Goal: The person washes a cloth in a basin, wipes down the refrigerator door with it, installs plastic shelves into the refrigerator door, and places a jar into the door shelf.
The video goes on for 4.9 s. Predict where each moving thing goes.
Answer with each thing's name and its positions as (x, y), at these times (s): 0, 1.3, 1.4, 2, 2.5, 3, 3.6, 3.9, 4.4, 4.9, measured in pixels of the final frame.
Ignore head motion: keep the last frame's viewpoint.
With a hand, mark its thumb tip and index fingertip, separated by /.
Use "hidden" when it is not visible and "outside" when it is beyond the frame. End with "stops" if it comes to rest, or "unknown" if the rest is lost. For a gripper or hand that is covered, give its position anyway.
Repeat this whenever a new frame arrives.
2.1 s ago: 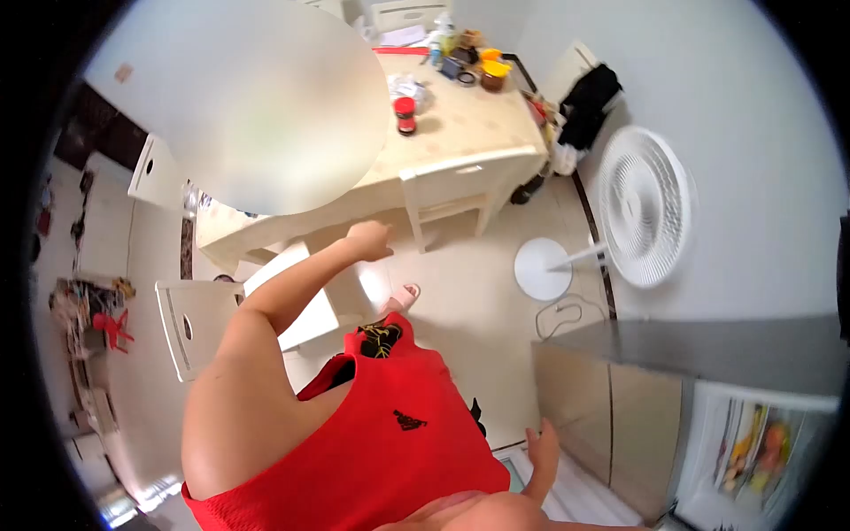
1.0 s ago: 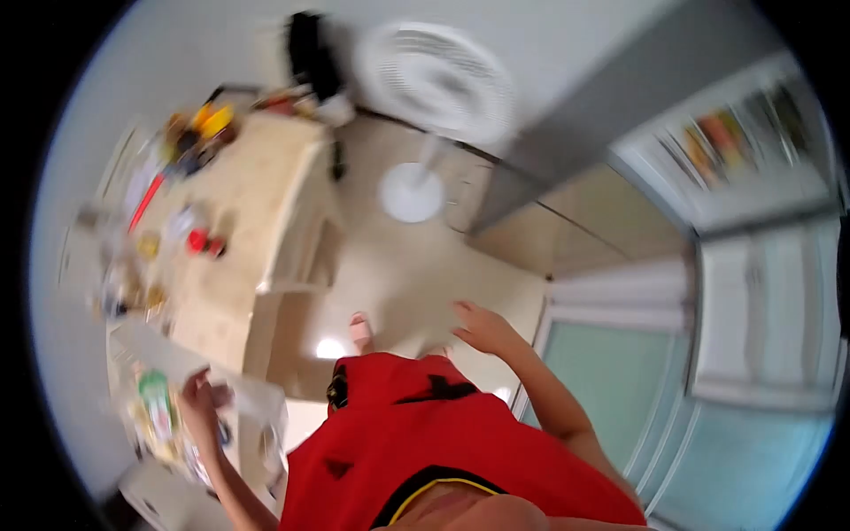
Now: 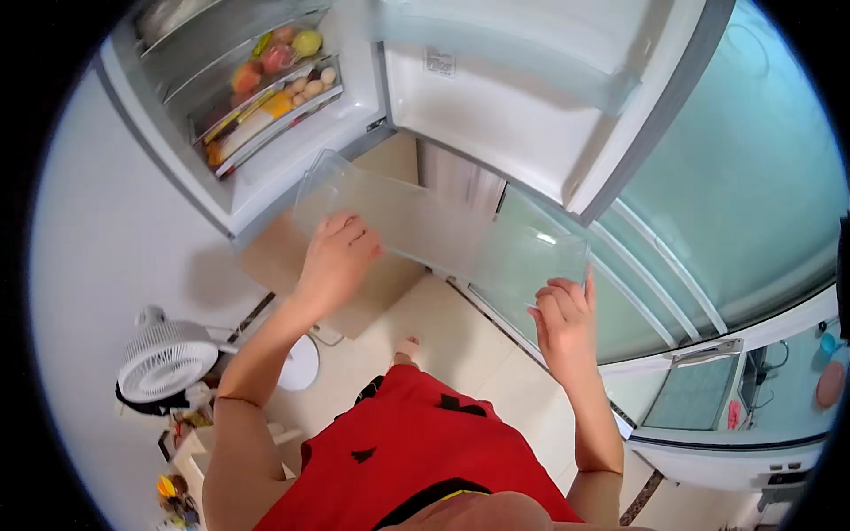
clear plastic fridge shelf: (441, 232) (470, 145) (471, 148) (459, 144) (452, 132) (457, 137) (462, 147) (463, 136) (464, 145) (439, 140)
left hand: (372, 254)/(373, 246) (425, 127)/(423, 119) (423, 135)/(424, 122) (392, 136)/(405, 103) (394, 119)/(397, 101) (395, 132)/(400, 108) (393, 139)/(397, 91) (403, 126)/(405, 84) (400, 143)/(411, 102) (378, 144)/(379, 110)
right hand: (535, 311)/(542, 307) (540, 195)/(548, 180) (538, 198)/(546, 182) (535, 185)/(544, 173) (547, 190)/(548, 175) (542, 184)/(549, 171) (539, 196)/(548, 168) (513, 180)/(567, 142) (507, 182)/(573, 154) (529, 185)/(575, 152)

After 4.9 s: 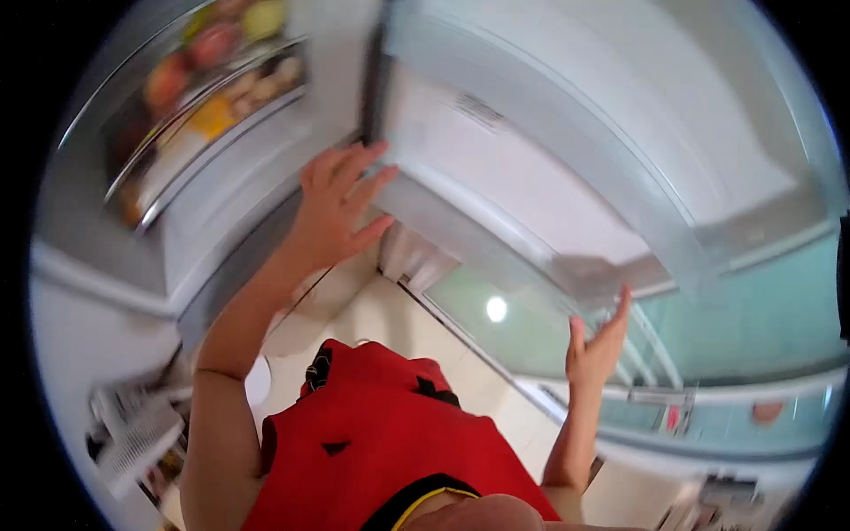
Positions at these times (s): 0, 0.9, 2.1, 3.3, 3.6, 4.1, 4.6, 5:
sauce jar with red lid: hidden outside outside (543, 379) (564, 305) (605, 282) (595, 306) (577, 337)
left hand: (380, 228)/(388, 176) outside outside (546, 403)/(597, 370) (565, 335)/(614, 286) (604, 310)/(629, 266) (605, 334)/(645, 297) (594, 381)/(632, 319)
right hand: (571, 315)/(630, 292) (316, 507)/(291, 489) outside (493, 352)/(570, 318) (564, 321)/(628, 318) (576, 328)/(608, 318) (588, 337)/(623, 321) (550, 358)/(619, 321)

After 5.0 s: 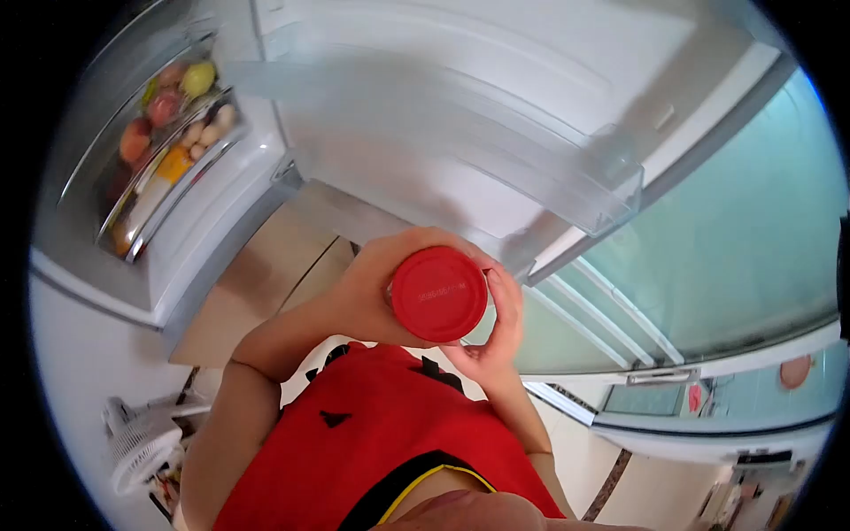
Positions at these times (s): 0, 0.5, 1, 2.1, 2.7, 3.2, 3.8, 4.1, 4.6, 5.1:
sauce jar with red lid: (437, 293) (347, 323) (236, 445) outside outside outside outside outside outside outside
left hand: (454, 340)/(468, 255) (381, 357)/(339, 284) (201, 443)/(194, 377) outside outside outside outside outside outside outside
right hand: (435, 325)/(492, 269) (364, 370)/(369, 291) (296, 472)/(274, 410) outside outside outside outside outside outside outside

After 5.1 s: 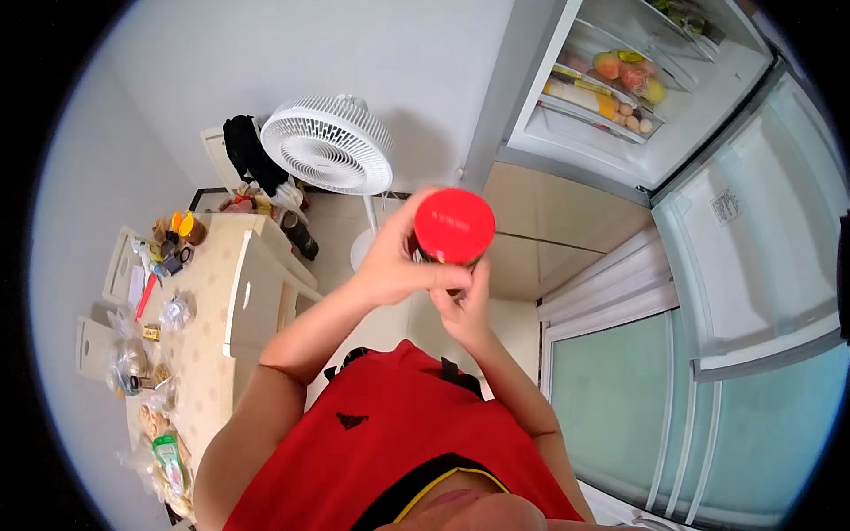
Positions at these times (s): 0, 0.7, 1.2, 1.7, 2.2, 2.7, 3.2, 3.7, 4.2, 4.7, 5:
sauce jar with red lid: (452, 232) (440, 281) (474, 274) (462, 265) (441, 249) (430, 241) (477, 229) (451, 222) (411, 231) (396, 239) (377, 244)
left hand: (462, 278)/(464, 201) (431, 326)/(470, 259) (467, 321)/(470, 238) (474, 309)/(466, 237) (427, 216)/(455, 205) (395, 183)/(455, 196) (438, 173)/(487, 185) (423, 167)/(473, 186) (366, 178)/(432, 182) (339, 185)/(405, 186) (324, 191)/(394, 200)
right hand: (431, 285)/(459, 237) (420, 317)/(430, 272) (432, 291)/(460, 269) (426, 312)/(454, 273) (420, 302)/(460, 256) (406, 299)/(455, 251) (442, 277)/(499, 238) (426, 287)/(487, 236) (391, 299)/(420, 248) (372, 299)/(422, 254) (364, 300)/(413, 257)

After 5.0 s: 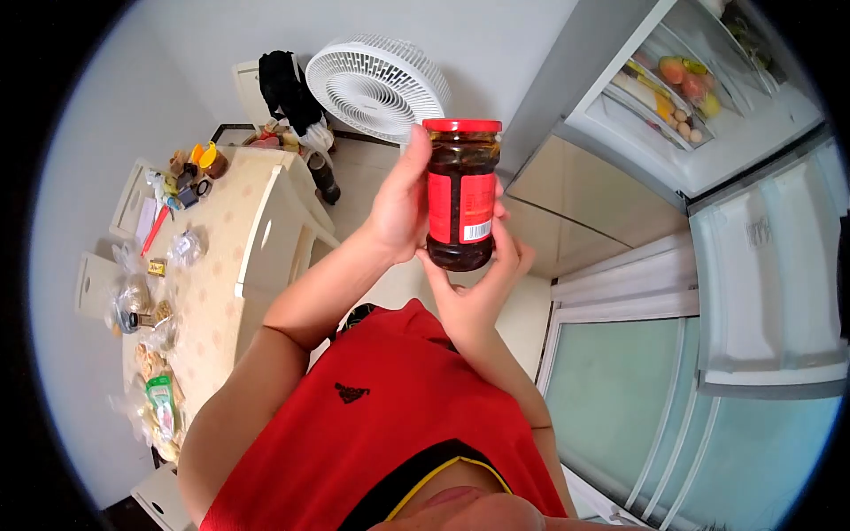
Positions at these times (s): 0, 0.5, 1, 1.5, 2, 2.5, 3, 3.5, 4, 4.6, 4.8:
sauce jar with red lid: (461, 195) (455, 208) (494, 221) (486, 234) (506, 232) (494, 232) (487, 228) (496, 224) (479, 235) (475, 242) (476, 244)
left hand: (414, 125)/(491, 152) (416, 130)/(491, 163) (437, 148)/(507, 161) (453, 155)/(529, 179) (469, 162)/(528, 183) (487, 166)/(524, 187) (463, 160)/(524, 184) (458, 153)/(525, 181) (443, 151)/(531, 178) (437, 161)/(524, 188) (440, 161)/(523, 190)
right hand: (427, 253)/(497, 216) (419, 281)/(489, 227) (452, 278)/(527, 241) (456, 304)/(526, 254) (465, 278)/(542, 251) (455, 294)/(522, 258) (462, 292)/(509, 244) (449, 282)/(516, 238) (419, 302)/(509, 253) (418, 305)/(500, 259) (421, 305)/(501, 260)

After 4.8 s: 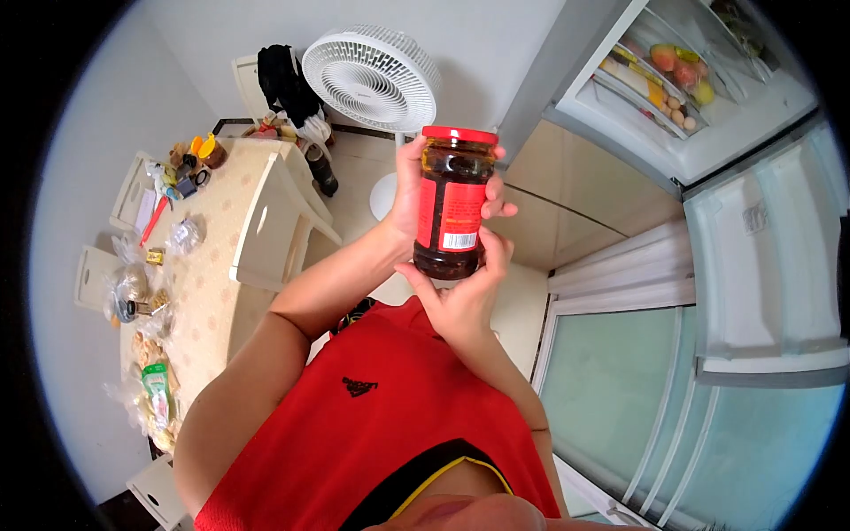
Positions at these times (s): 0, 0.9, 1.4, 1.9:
sauce jar with red lid: (453, 204) (667, 270) (752, 326) (736, 338)
left hand: (418, 127)/(498, 151) (656, 301)/(687, 255) (743, 343)/(757, 323) (728, 348)/(735, 339)
right hand: (401, 269)/(479, 221) (617, 300)/(665, 298) (708, 353)/(723, 363) (711, 345)/(725, 353)

